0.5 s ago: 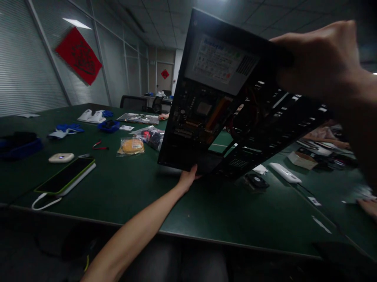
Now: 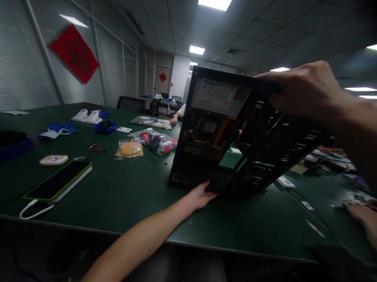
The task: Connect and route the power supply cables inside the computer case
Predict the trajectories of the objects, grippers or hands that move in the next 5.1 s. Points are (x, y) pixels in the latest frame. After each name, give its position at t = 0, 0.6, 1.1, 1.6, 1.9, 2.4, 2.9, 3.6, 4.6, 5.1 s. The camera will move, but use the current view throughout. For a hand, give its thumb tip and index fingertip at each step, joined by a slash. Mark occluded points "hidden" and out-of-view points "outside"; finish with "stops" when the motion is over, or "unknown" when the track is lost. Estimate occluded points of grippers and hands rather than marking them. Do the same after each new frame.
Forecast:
black open computer case: (231, 135) (207, 136) (210, 139) (215, 142) (216, 139) (203, 135) (203, 135) (199, 136) (202, 132) (202, 132)
multicolored power supply cable bundle: (246, 132) (246, 132) (246, 132) (246, 132) (246, 132) (246, 132) (246, 132) (212, 126) (205, 130) (210, 135)
left hand: (210, 180)/(210, 179) (199, 182)/(203, 182) (195, 190)/(201, 188) (165, 151)/(160, 141) (161, 149)/(162, 147) (156, 146)/(157, 145) (158, 150)/(157, 145) (174, 177)/(169, 179) (199, 146)/(201, 145) (202, 144)/(201, 148)
right hand: (269, 93)/(255, 78) (227, 97)/(216, 85) (229, 100)/(219, 90) (273, 136)/(291, 118) (255, 158)/(244, 161) (243, 150)/(232, 156) (239, 153)/(232, 153) (198, 144)/(194, 140) (199, 142)/(194, 138) (245, 135)/(242, 134)

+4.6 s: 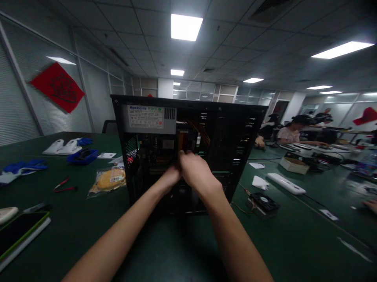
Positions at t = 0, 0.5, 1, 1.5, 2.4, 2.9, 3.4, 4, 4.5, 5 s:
multicolored power supply cable bundle: (191, 149) (196, 156) (199, 152) (194, 155) (198, 158) hidden hidden (169, 159) (174, 155) (175, 159)
left hand: (189, 167)/(192, 165) (192, 164)/(192, 168) (183, 147)/(184, 149) (195, 152)/(197, 156) (188, 173)/(182, 181) (172, 178)/(174, 180) unknown
right hand: (187, 163)/(181, 159) (239, 151)/(235, 148) (233, 143)/(230, 148) (201, 161)/(195, 162) (192, 185)/(188, 175) (208, 209)/(211, 205) (175, 249)/(170, 219) (176, 166)/(179, 156) (178, 141)/(173, 133) (174, 169)/(176, 165)

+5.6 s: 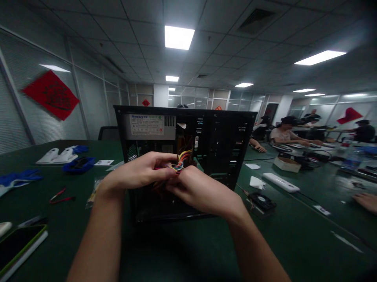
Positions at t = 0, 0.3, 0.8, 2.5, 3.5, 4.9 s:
multicolored power supply cable bundle: (179, 166) (178, 181) (169, 180) (179, 178) (181, 157) (183, 157)
left hand: (178, 177)/(187, 165) (178, 201)/(175, 197) (160, 196)/(165, 183) (179, 167)/(184, 157) (182, 164)/(184, 163) (183, 161)/(185, 163)
right hand: (168, 193)/(165, 196) (153, 214)/(149, 208) (189, 197)/(184, 194) (176, 175)/(172, 176) (193, 157)/(192, 154) (193, 159)/(192, 155)

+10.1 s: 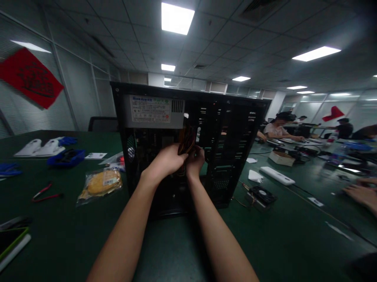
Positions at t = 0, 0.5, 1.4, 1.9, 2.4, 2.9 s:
multicolored power supply cable bundle: (187, 146) (186, 146) (185, 155) (187, 152) stops
left hand: (186, 155)/(189, 153) (187, 156)/(188, 154) (188, 155)/(189, 157) (201, 208)/(201, 204) (163, 218)/(164, 218) (155, 231)/(154, 225)
right hand: (195, 151)/(194, 147) (190, 151)/(191, 148) (189, 165)/(186, 151) (201, 102)/(196, 58) (178, 109)/(166, 94) (184, 106)/(176, 90)

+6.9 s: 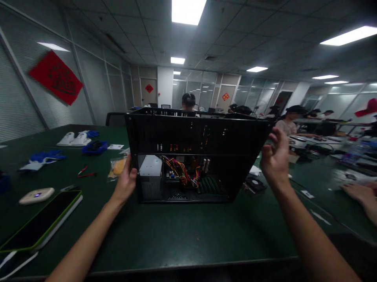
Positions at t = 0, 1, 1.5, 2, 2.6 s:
black open computer case: (191, 157) (189, 143) stops
multicolored power supply cable bundle: (183, 172) (183, 172) (183, 172) (184, 162) (180, 156)
left hand: (136, 168)/(138, 157) (148, 123)/(151, 130) (149, 120)/(145, 115) stops
right hand: (263, 146)/(271, 127) (226, 130)/(223, 132) (224, 134)/(228, 128) (198, 157)/(194, 158) (190, 135)/(189, 135)

